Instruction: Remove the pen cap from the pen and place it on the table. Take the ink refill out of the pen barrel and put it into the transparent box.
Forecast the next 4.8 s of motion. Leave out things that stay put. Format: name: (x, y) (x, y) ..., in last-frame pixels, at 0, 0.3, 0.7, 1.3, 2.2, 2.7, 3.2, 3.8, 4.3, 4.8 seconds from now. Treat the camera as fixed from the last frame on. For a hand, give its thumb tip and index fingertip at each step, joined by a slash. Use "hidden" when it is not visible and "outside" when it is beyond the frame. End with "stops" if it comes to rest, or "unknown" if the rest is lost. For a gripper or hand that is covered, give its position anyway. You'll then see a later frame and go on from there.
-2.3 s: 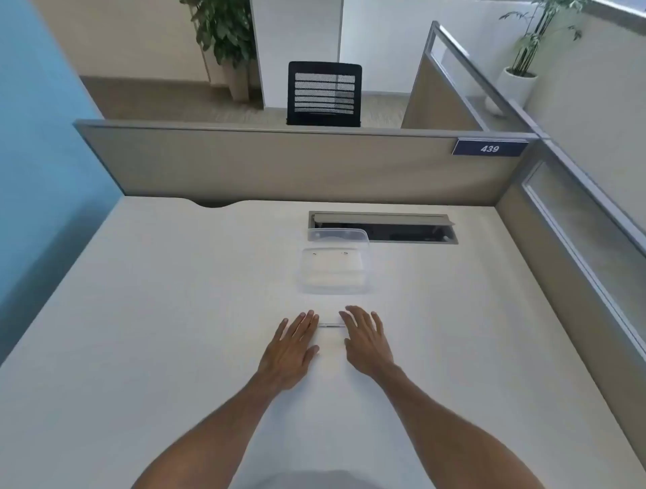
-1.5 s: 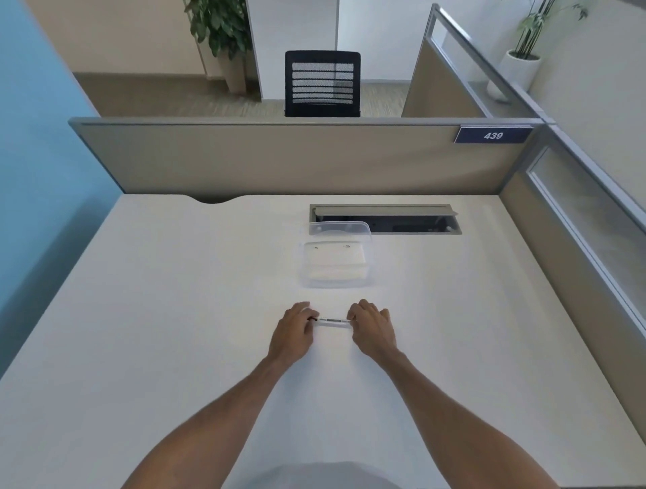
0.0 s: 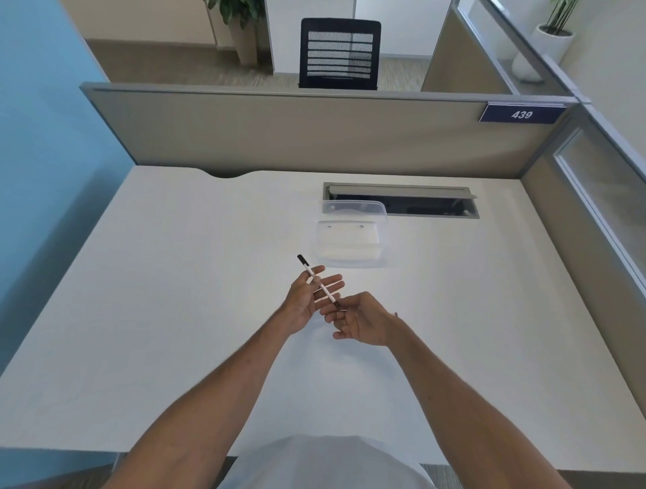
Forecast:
white pen with black end: (317, 279) (314, 280) (314, 277) (318, 279) (322, 279) (311, 280) (306, 286) stops
short black pen cap: (336, 305) (334, 304) (335, 305) (337, 306) (337, 302) (337, 299) (356, 298) (373, 288) (374, 289) hidden
left hand: (317, 282)/(322, 278) (313, 283)/(316, 276) (314, 279)/(317, 274) (320, 278)/(326, 271) (325, 284)/(334, 281) (317, 284)/(328, 282) (312, 288)/(313, 285) (305, 288)/(308, 286) (305, 292)/(307, 289) (309, 287)/(306, 287)
right hand: (337, 306)/(324, 318) (335, 302)/(330, 314) (337, 297)/(334, 315) (340, 304)/(326, 315) (346, 307)/(339, 322) (348, 305)/(342, 312) (370, 302)/(363, 301) (378, 295)/(382, 294) (378, 293)/(384, 292) (370, 299)/(361, 298)

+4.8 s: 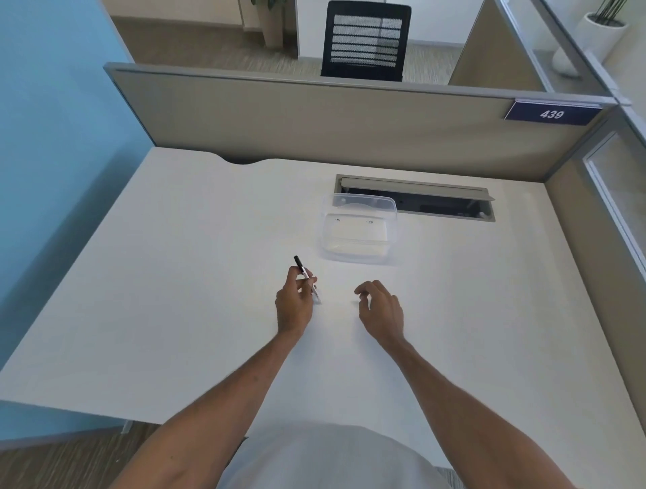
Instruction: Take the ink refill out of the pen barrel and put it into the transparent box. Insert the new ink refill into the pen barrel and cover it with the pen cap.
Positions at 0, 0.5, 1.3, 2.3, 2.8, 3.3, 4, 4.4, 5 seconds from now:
white pen with black end: (307, 278) (322, 285) (275, 274) (288, 271) (296, 268) (295, 270) (326, 284) (342, 294) (342, 295)
thin dark ink refill: hidden hidden (319, 298) (322, 260) (344, 224) (327, 226) stops
left hand: (310, 279)/(308, 280) (320, 286)/(319, 286) (277, 273)/(279, 273) (290, 275)/(295, 272) (299, 271)/(303, 269) (297, 272)/(302, 270) (328, 289)/(332, 287) (344, 298)/(348, 294) (346, 299)/(350, 296)
right hand: (371, 297)/(362, 294) (374, 298)/(362, 296) (352, 293)/(344, 295) (332, 265)/(331, 266) (351, 224)/(350, 227) (354, 207)/(356, 214) (418, 286)/(410, 287) (418, 325)/(415, 328) (411, 328)/(411, 330)

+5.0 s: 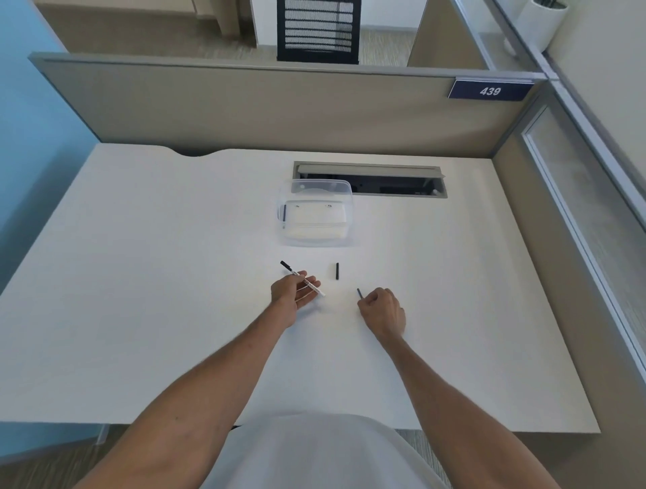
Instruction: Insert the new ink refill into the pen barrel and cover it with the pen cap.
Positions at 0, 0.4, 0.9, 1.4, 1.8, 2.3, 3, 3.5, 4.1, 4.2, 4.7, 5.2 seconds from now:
white pen with black end: (302, 278) (288, 271) (278, 270) (277, 269) (273, 267) (271, 267) (271, 258) (271, 256) (281, 263) (281, 264) (274, 259) (267, 254)
short black pen cap: (337, 271) (337, 271) (337, 271) (337, 271) (337, 271) (337, 271) (337, 271) (337, 271) (337, 268) (337, 267) (328, 270) (306, 264)
thin dark ink refill: (360, 295) (336, 287) (308, 286) (298, 283) (294, 282) (294, 277) hidden hidden hidden hidden hidden hidden
left hand: (306, 281)/(310, 279) (291, 269)/(295, 267) (281, 271)/(284, 269) (277, 270)/(283, 269) (277, 268)/(281, 266) (274, 266)/(278, 263) (273, 257)/(274, 255) (275, 259)/(279, 254) (283, 267)/(283, 259) (282, 265)/(283, 260) (276, 260)/(278, 254) (268, 256)/(270, 250)
right hand: (369, 303)/(370, 305) (345, 293)/(344, 296) (318, 291)/(320, 294) (308, 287)/(310, 290) (305, 285)/(308, 288) (301, 277)/(306, 273) (308, 270)/(298, 257) (361, 286)/(351, 270) (340, 274)/(346, 271) (339, 274)/(344, 273) (339, 277)/(339, 275) (318, 271)/(319, 269)

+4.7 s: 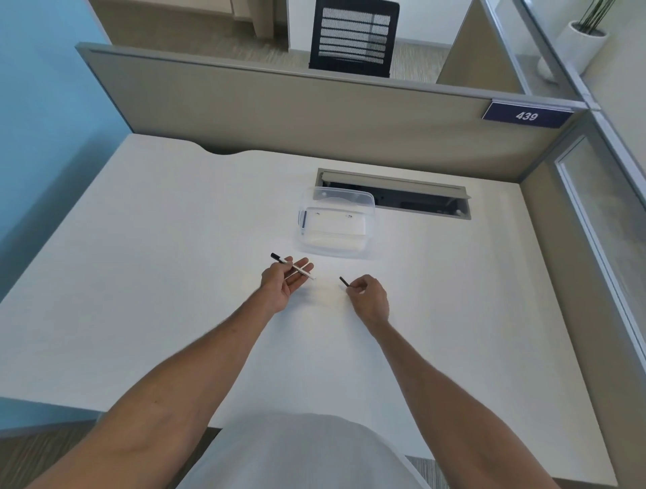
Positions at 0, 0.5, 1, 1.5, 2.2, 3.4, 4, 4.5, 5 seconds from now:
white pen with black end: (292, 265) (285, 260) (286, 263) (286, 262) (286, 261) (315, 265) (355, 274) (375, 284) (372, 280)
short black pen cap: (344, 282) (323, 277) (318, 280) (316, 278) (318, 280) (335, 269) (376, 260) (401, 276) (399, 265)
left hand: (293, 267)/(295, 261) (286, 263)/(288, 256) (285, 266)/(287, 260) (285, 265)/(286, 258) (283, 261)/(285, 255) (296, 263)/(292, 257) (328, 295)/(334, 299) (344, 301)/(348, 302) (340, 298)/(347, 300)
right hand: (355, 290)/(355, 288) (336, 283)/(336, 281) (330, 283)/(330, 281) (327, 282)/(328, 280) (325, 284)/(327, 275) (335, 274)/(336, 272) (369, 265)/(364, 267) (399, 261)/(383, 283) (388, 258)/(388, 276)

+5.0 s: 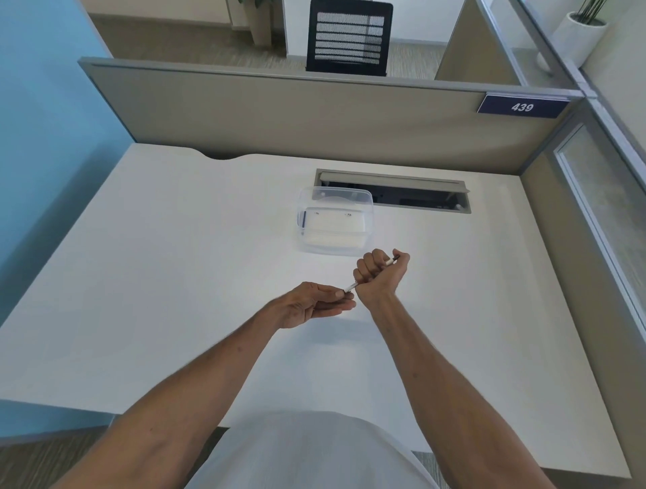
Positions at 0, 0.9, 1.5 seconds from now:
white pen with black end: (371, 275) (337, 271) (329, 282)
short black pen cap: (395, 258) (366, 266) (358, 282)
left hand: (340, 294)/(348, 297) (310, 281)/(314, 280) (304, 281)/(305, 277)
right hand: (386, 253)/(387, 271) (360, 275)/(358, 269) (356, 282)/(353, 280)

